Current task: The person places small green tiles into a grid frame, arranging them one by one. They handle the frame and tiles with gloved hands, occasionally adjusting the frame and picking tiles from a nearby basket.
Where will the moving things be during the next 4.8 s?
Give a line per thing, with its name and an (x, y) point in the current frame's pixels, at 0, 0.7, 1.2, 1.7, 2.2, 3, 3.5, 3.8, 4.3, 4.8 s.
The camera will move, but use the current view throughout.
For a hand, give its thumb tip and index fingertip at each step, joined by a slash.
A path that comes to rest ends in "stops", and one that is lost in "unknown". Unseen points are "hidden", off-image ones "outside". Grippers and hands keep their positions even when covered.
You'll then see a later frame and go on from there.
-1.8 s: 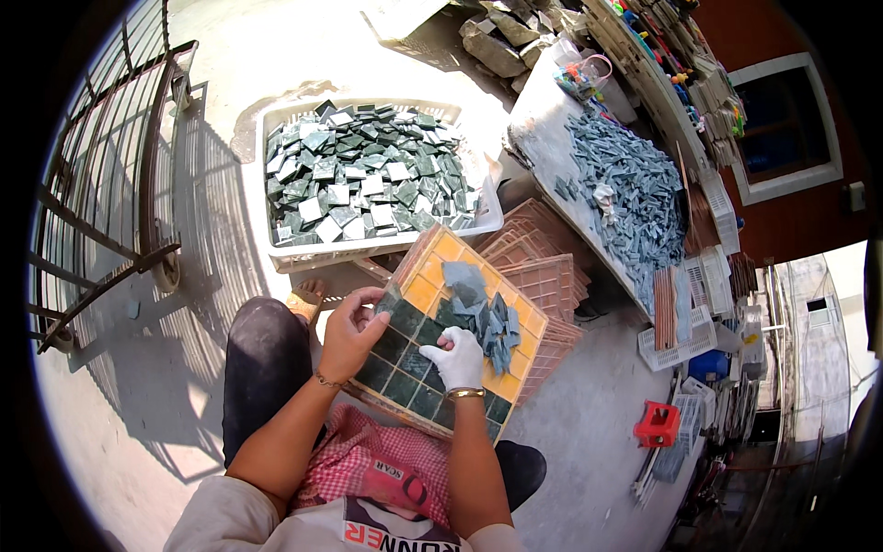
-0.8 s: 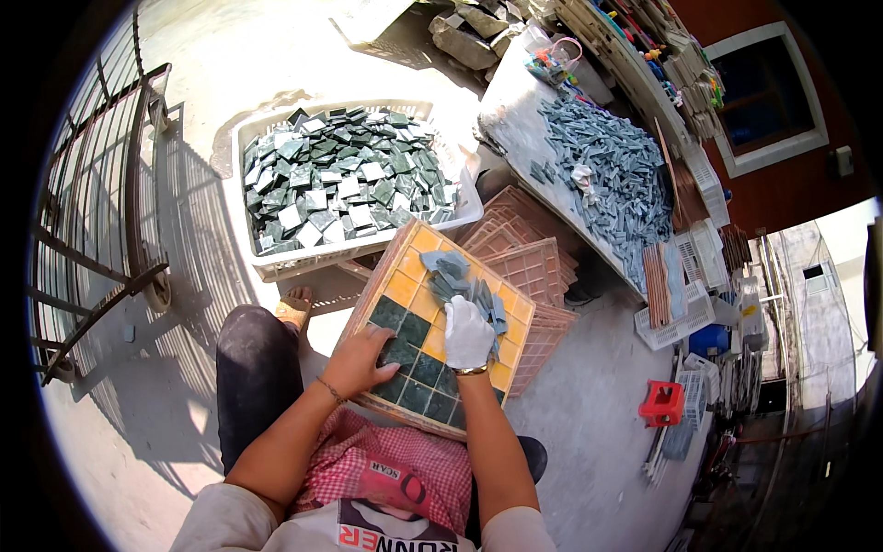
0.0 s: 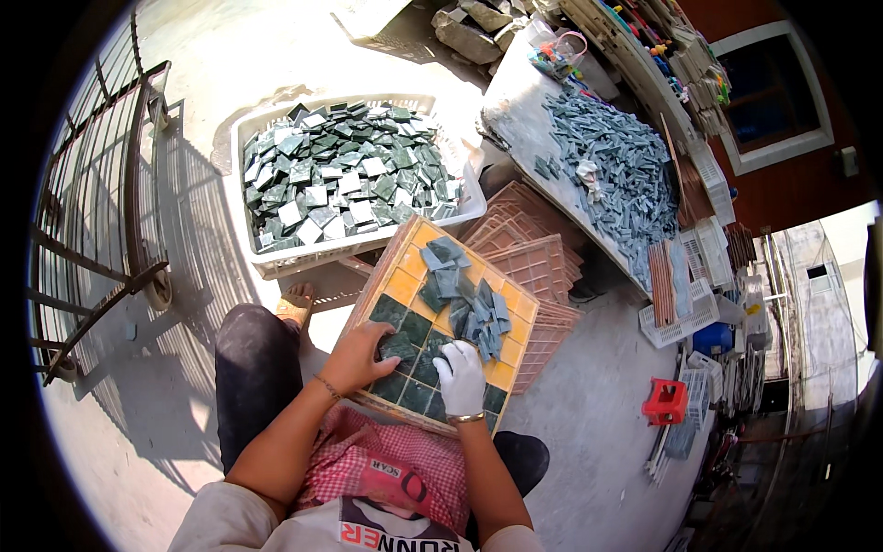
brown plastic grid tray: (548, 337) (548, 337) (548, 337) (548, 337) (548, 337) (548, 337) (534, 355) (536, 356) (544, 366) (540, 396)
left hand: (396, 361)/(392, 332) (420, 405)/(439, 373) (412, 391)/(425, 368) (402, 377)/(414, 361) (397, 373)/(409, 361) (394, 364)/(405, 359) (387, 374)/(393, 363) (384, 377)/(391, 364) (387, 373)/(393, 362) (389, 367)/(399, 360)
right hand: (437, 360)/(446, 350) (444, 399)/(451, 379) (467, 354)/(497, 326) (450, 316)/(473, 289) (522, 360)/(527, 357) (515, 349)/(517, 348) (493, 319)/(502, 322) (487, 316)/(497, 319) (507, 335)/(510, 338) (507, 378)/(503, 387)

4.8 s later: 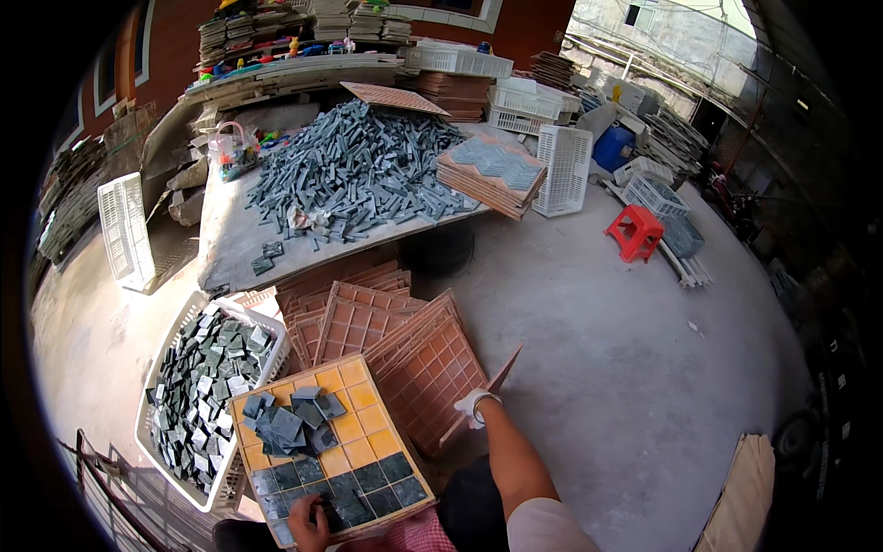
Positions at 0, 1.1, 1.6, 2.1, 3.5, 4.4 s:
brown plastic grid tray: (481, 396) (495, 405) (495, 405) (472, 394) (423, 379) (423, 379)
green square tile: hidden hidden hidden hidden (354, 477) (346, 431)
left hand: (318, 509)/(317, 498) (313, 503)/(314, 494) (315, 503)/(315, 495) (319, 504)/(319, 494) (340, 503)/(337, 491) (337, 505)/(335, 494)
right hand: (453, 404)/(461, 411) (468, 420)/(479, 429) (470, 422)/(478, 426) (444, 392)/(453, 392) (378, 481)/(364, 454) (359, 435)/(356, 412)

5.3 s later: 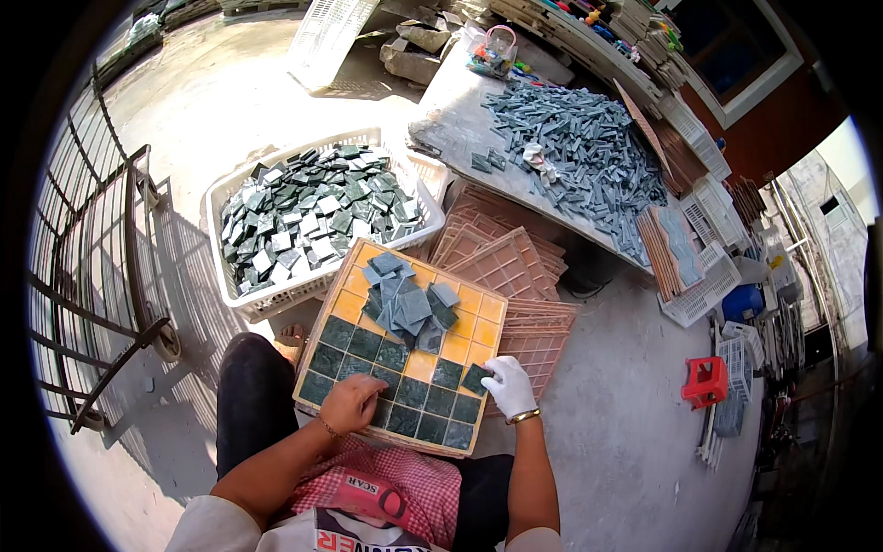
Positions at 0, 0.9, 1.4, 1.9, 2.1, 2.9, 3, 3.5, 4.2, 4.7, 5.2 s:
dark green square tile: hidden (432, 343) (428, 364) stops
green square tile: hidden hidden hidden hidden hidden hidden hidden (425, 309) (427, 322) (475, 342) (481, 351)
right hand: (487, 380)/(488, 366) (430, 352)/(442, 332) (439, 363)/(440, 349) (428, 383)/(429, 360) (425, 380)/(430, 354) (454, 337)/(457, 334) (456, 343)/(458, 342) (410, 335)/(443, 300) (407, 332)/(437, 311) (478, 334)/(481, 331) (480, 345)/(484, 341)

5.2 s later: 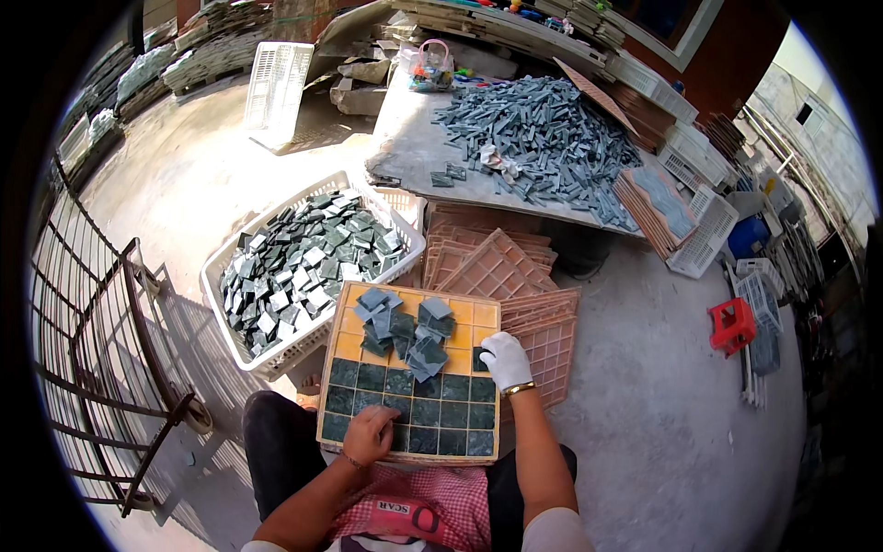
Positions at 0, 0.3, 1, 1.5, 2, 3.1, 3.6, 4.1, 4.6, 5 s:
green square tile: hidden hidden (433, 369) (435, 373) (452, 361) hidden (455, 362) stops
green square tile: hidden hidden hidden hidden hidden (424, 371) (486, 335) (478, 337) stops
left hand: (389, 423)/(396, 415) (389, 423)/(395, 416) (395, 418)/(392, 400) (430, 397)/(422, 366) (382, 404)/(370, 374) (377, 407)/(365, 377) (374, 407)/(363, 377) (376, 408)/(365, 378) (384, 405)/(372, 375) (388, 405)/(377, 375)
right hand: (483, 353)/(486, 348) (476, 363)/(482, 353) (433, 379)/(436, 360) (448, 367)/(446, 357) (456, 377)/(457, 356) (443, 380)/(438, 360) (492, 332)/(493, 323) (469, 346)/(480, 318) (409, 332)/(422, 311) (389, 335)/(405, 314)

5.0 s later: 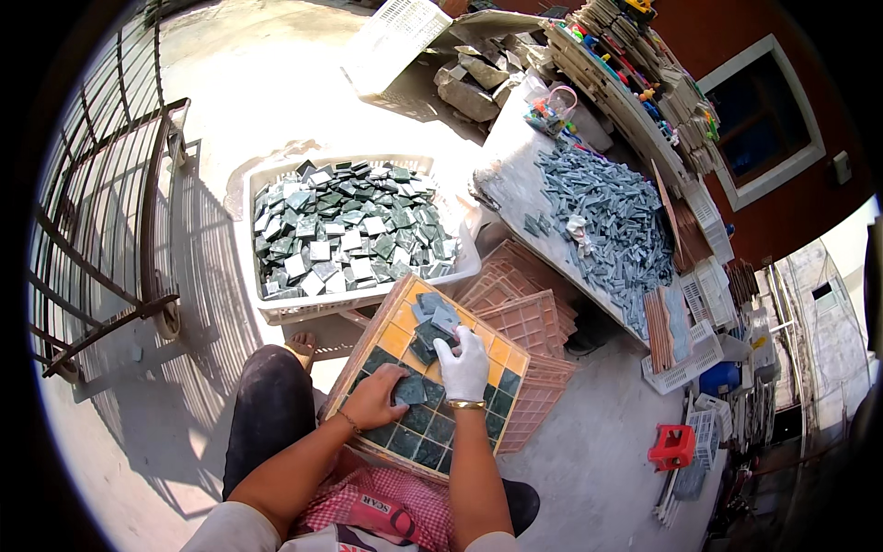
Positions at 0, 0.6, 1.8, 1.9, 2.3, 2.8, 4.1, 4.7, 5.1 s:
green square tile: hidden hidden (444, 325) (449, 323) (441, 326) (501, 383) (492, 372) stops
green square tile: hidden hidden hidden hidden hidden hidden (414, 397) (534, 352) (515, 363)
right hand: (436, 344)/(456, 332) (461, 361)/(481, 343) (441, 332)/(454, 311) (447, 333)/(458, 310) (443, 337)/(452, 312) (495, 390)/(508, 369) (422, 401)/(420, 384) (533, 359)/(538, 353) (514, 374)/(524, 359)

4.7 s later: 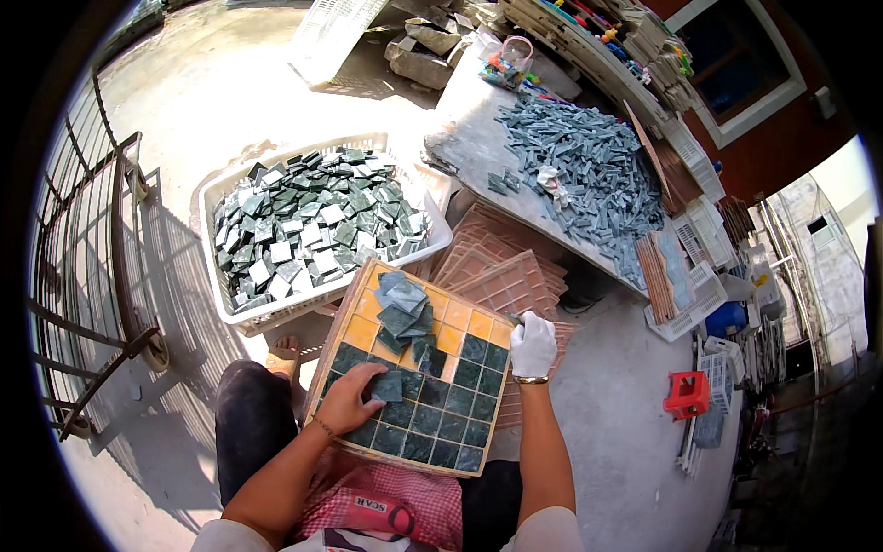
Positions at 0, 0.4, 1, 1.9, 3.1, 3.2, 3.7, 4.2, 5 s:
green square tile: (515, 322) (498, 335) (496, 333) hidden hidden hidden (501, 332) hidden hidden
dark green square tile: (433, 362) (433, 362) (433, 362) (497, 327) (457, 314) stops
gray-green square tile: (386, 386) (382, 385) (383, 385) (388, 385) (389, 386) (389, 385) (448, 343) (484, 320) (474, 331)
right hand: (517, 328)/(521, 321) (501, 346)/(509, 329) (486, 343)/(491, 330) (489, 340)/(504, 317) (464, 321)/(470, 304) (458, 332)/(465, 315) (459, 344)/(462, 334) (488, 340)/(492, 331) (452, 337)/(470, 320)

